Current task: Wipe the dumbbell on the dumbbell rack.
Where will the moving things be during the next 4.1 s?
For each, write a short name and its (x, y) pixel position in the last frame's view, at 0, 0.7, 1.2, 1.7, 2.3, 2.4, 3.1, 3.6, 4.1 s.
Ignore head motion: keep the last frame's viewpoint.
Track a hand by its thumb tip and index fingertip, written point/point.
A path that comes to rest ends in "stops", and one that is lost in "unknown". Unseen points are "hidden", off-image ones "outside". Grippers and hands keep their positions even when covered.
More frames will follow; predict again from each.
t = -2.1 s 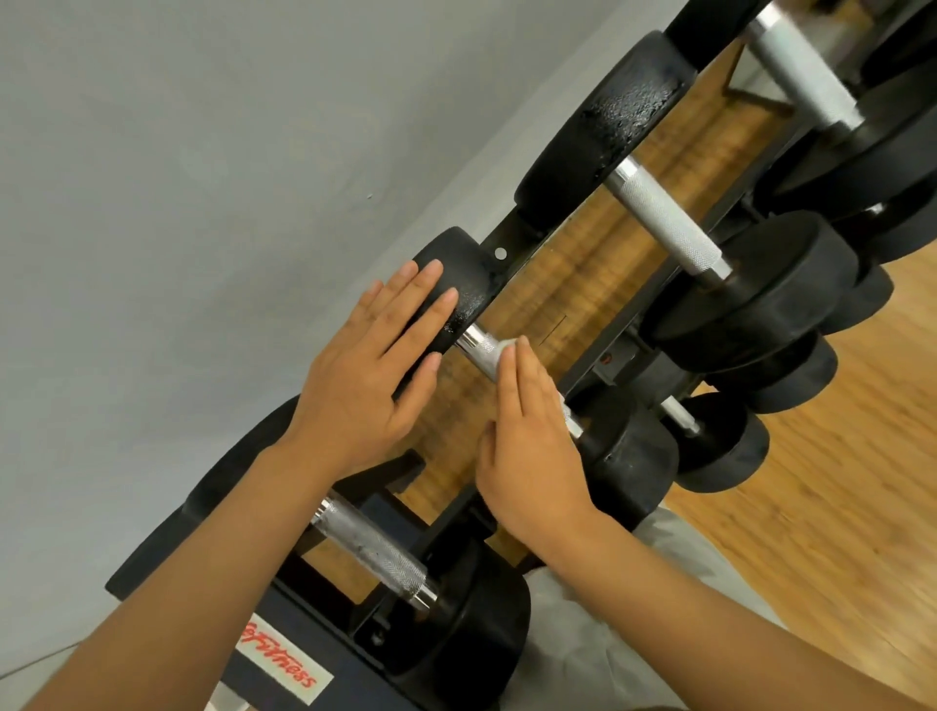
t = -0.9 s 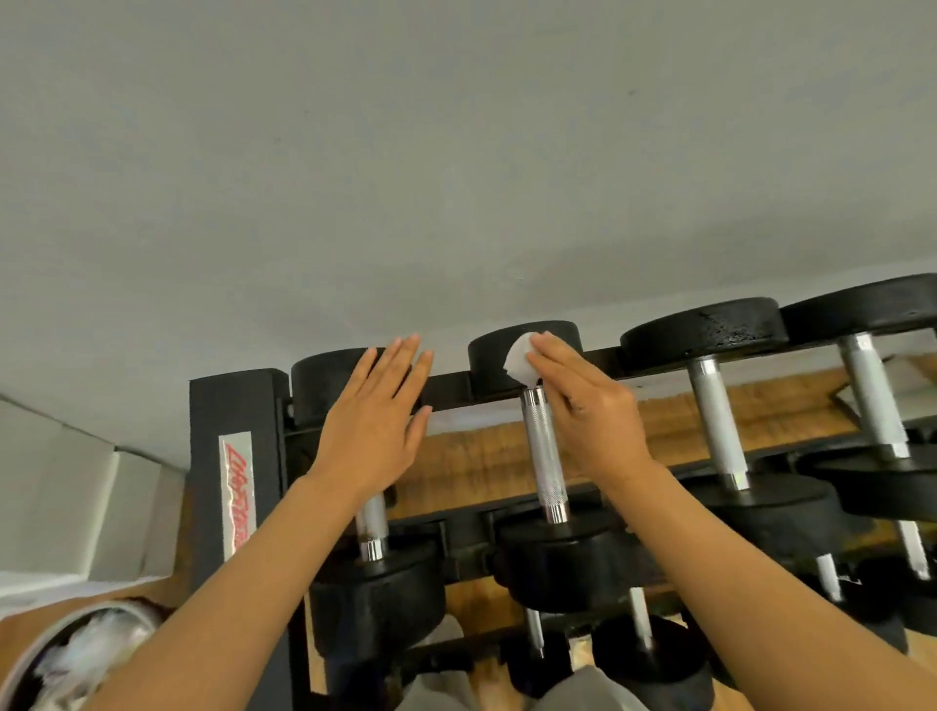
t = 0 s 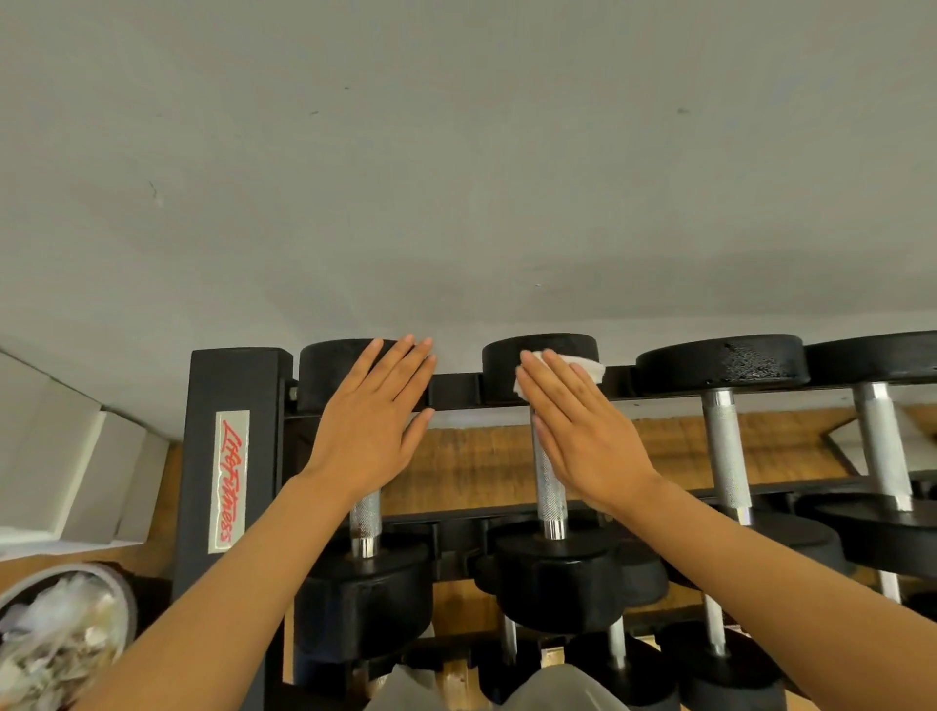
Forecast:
white wet wipe: (562, 374) (560, 376) (575, 346) (577, 380) (548, 377) (549, 379) (542, 375) (662, 382) (755, 348)
left hand: (429, 399)/(422, 347) (414, 405)/(409, 351) (418, 403)/(409, 351) (419, 402)/(409, 352) (419, 399)/(407, 351) (419, 398)/(408, 351) (519, 405)/(500, 368) (607, 398)/(587, 369) (583, 399)/(579, 361)
right hand: (537, 414)/(528, 366) (531, 412)/(529, 362) (543, 369)/(559, 322) (551, 413)/(570, 361) (518, 429)/(508, 379) (524, 429)/(513, 379) (559, 405)/(553, 376) (680, 397)/(669, 382) (770, 364)/(764, 350)

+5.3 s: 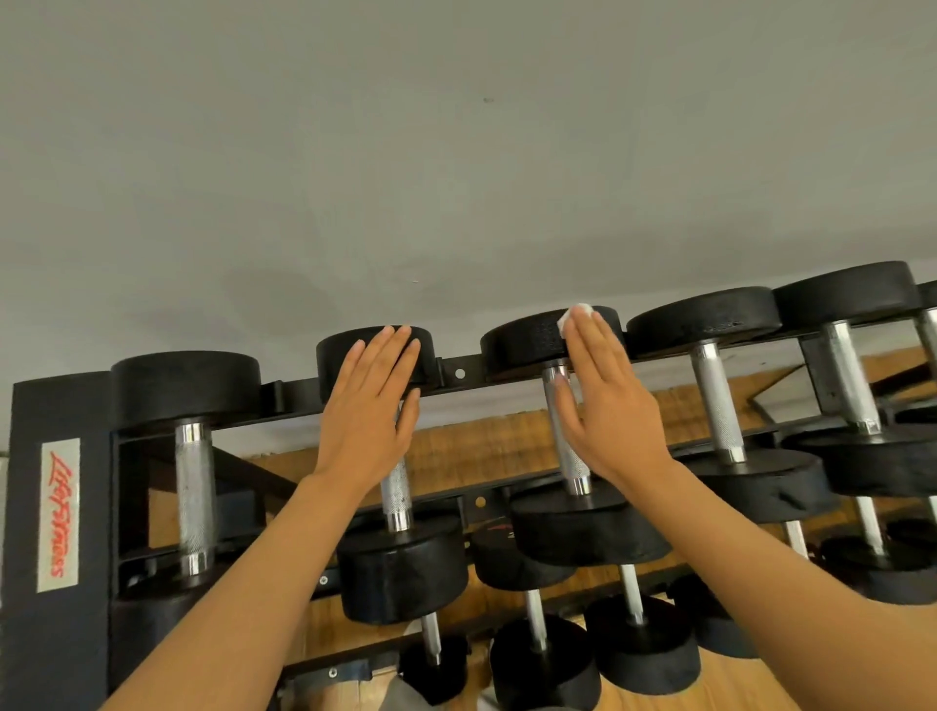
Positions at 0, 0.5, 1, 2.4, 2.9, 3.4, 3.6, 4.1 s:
white wet wipe: (575, 318) (546, 321) (592, 311) (548, 400) (563, 401) (564, 440) (558, 442) (564, 474)
left hand: (414, 385)/(408, 335) (423, 384)/(406, 335) (427, 387)/(406, 338) (435, 383)/(408, 334) (432, 381)/(407, 333) stops
right hand: (557, 373)/(573, 314) (535, 378)/(538, 322) (569, 356)/(580, 308) (578, 433)/(548, 403) (569, 447)/(548, 432) (576, 472)/(562, 472) (581, 469)/(565, 469) (605, 485)/(569, 485)

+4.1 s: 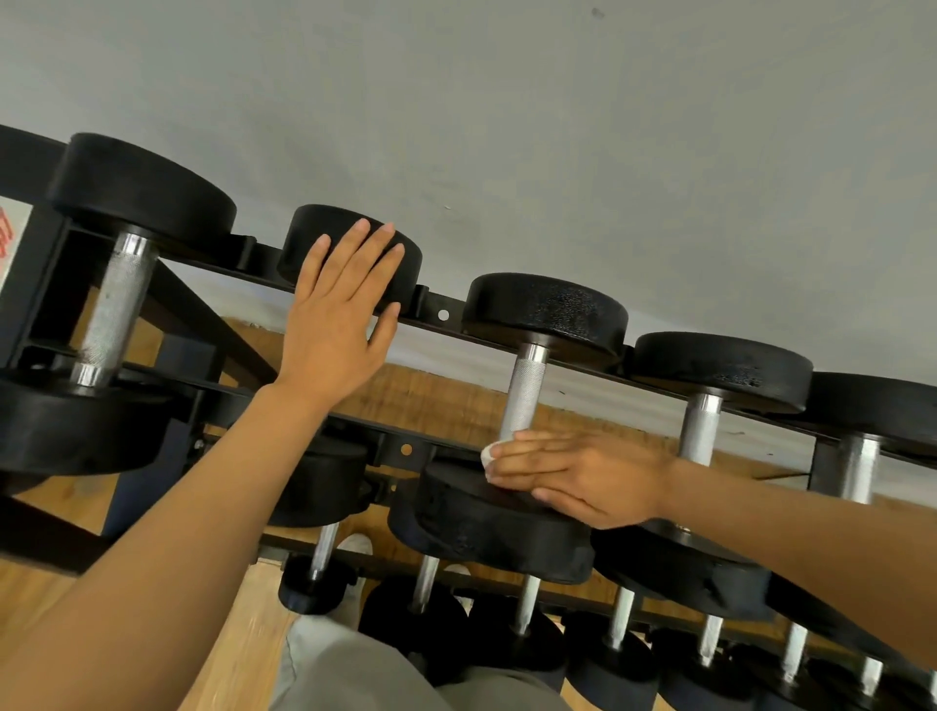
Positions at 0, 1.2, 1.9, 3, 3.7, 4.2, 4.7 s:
white wet wipe: (493, 457) (520, 363) (530, 369) (535, 424) (530, 439) (548, 401) (534, 454)
left hand: (392, 294)/(389, 236) (393, 298)/(391, 240) (393, 300)/(392, 238) (377, 292)/(400, 251) (377, 288)/(398, 258) stops
right hand: (528, 487)/(493, 471) (545, 400)/(521, 360) (508, 430)/(534, 363) (472, 399)/(551, 414) (497, 348)/(557, 381) (484, 332)/(560, 360) (475, 395)/(524, 430)

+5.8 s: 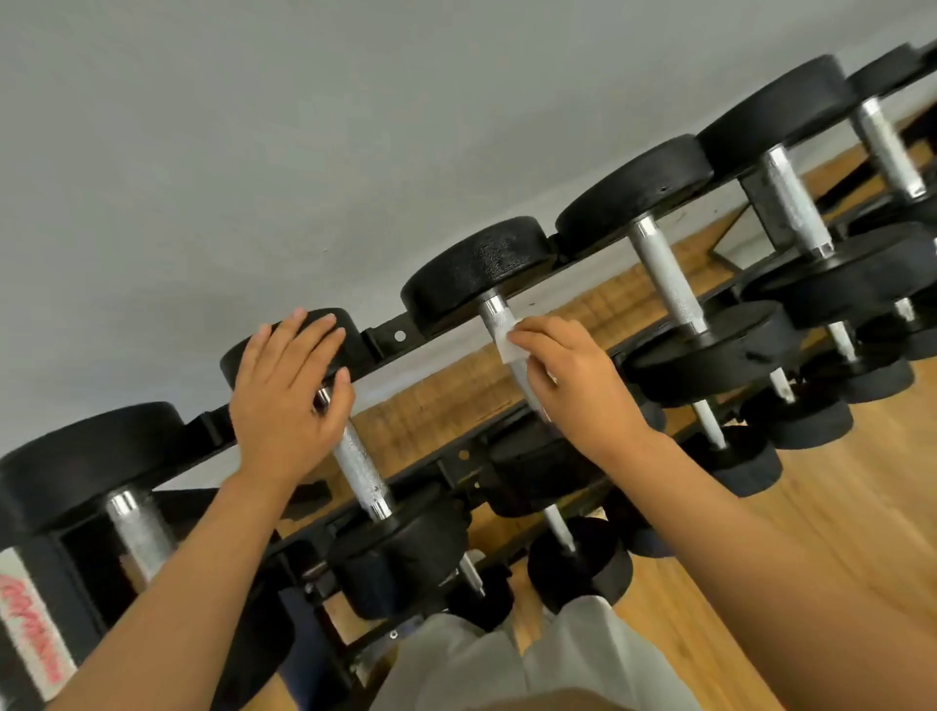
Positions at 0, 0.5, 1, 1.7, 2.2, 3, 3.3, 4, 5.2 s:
white wet wipe: (514, 343) (558, 455) (574, 453) (578, 460) (581, 456) (612, 443) (624, 416) (690, 393) (711, 355)
left hand: (337, 359)/(332, 325) (337, 365)/(331, 325) (339, 367)/(332, 327) (337, 365)/(331, 329) (337, 366)/(331, 327) (339, 366)/(331, 328) (337, 367)/(330, 328) (574, 440)/(548, 381) (630, 423)/(592, 394)
right hand: (531, 364)/(513, 340) (586, 488)/(558, 452) (540, 520)/(537, 451) (580, 519)/(556, 460) (567, 512)/(548, 455) (567, 498)/(583, 427) (600, 472)/(610, 402) (700, 442)/(683, 391) (721, 414)/(677, 384)

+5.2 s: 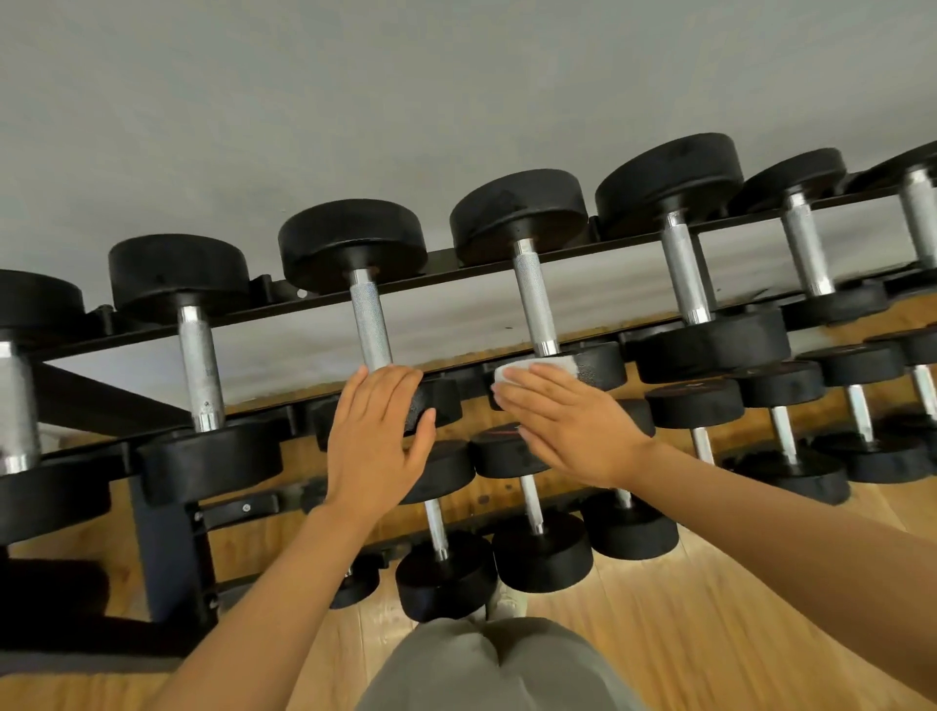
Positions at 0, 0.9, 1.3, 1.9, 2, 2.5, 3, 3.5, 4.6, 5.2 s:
white wet wipe: (533, 371) (599, 362) (586, 352) (537, 301) (538, 296) (532, 312) (537, 312) (540, 316) (546, 336) (516, 285)
left hand: (427, 404)/(412, 373) (428, 407)/(413, 377) (430, 398)/(408, 375) (429, 388)/(404, 377) stops
right hand: (522, 425)/(500, 391) (590, 402)/(579, 356) (593, 396)/(557, 367) (559, 331)/(523, 317) (555, 330)/(521, 317) (561, 343)/(534, 354) (545, 339)/(531, 362) (558, 340)/(530, 353) (579, 336)/(541, 339) (553, 288)/(517, 282)

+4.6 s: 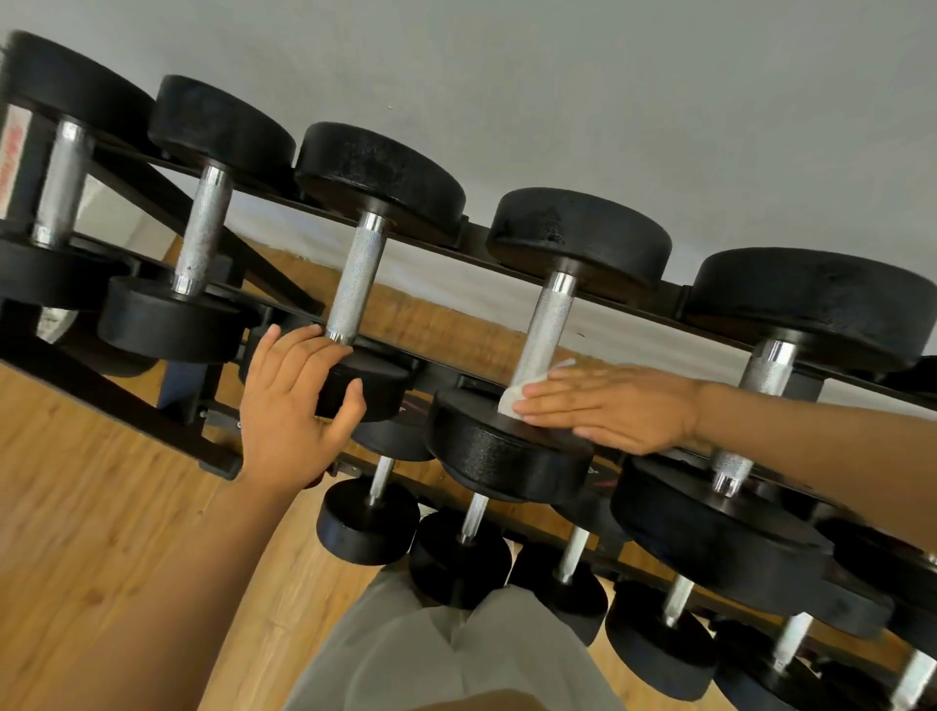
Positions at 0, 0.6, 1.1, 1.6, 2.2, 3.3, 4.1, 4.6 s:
white wet wipe: (527, 394) (528, 320) (544, 293) (542, 292) (530, 341) (552, 346) (558, 326) (553, 343)
left hand: (354, 372)/(342, 344) (357, 373)/(342, 345) (356, 373)/(342, 346) (356, 374)/(342, 347) (355, 372)/(349, 343) (561, 253)/(620, 229) stops
right hand: (561, 418)/(520, 394) (566, 348)/(533, 317) (570, 329)/(545, 291) (564, 336)/(540, 292) (563, 361)/(532, 337) (494, 331)/(570, 320) (511, 275)/(590, 291) (506, 284)/(591, 295)

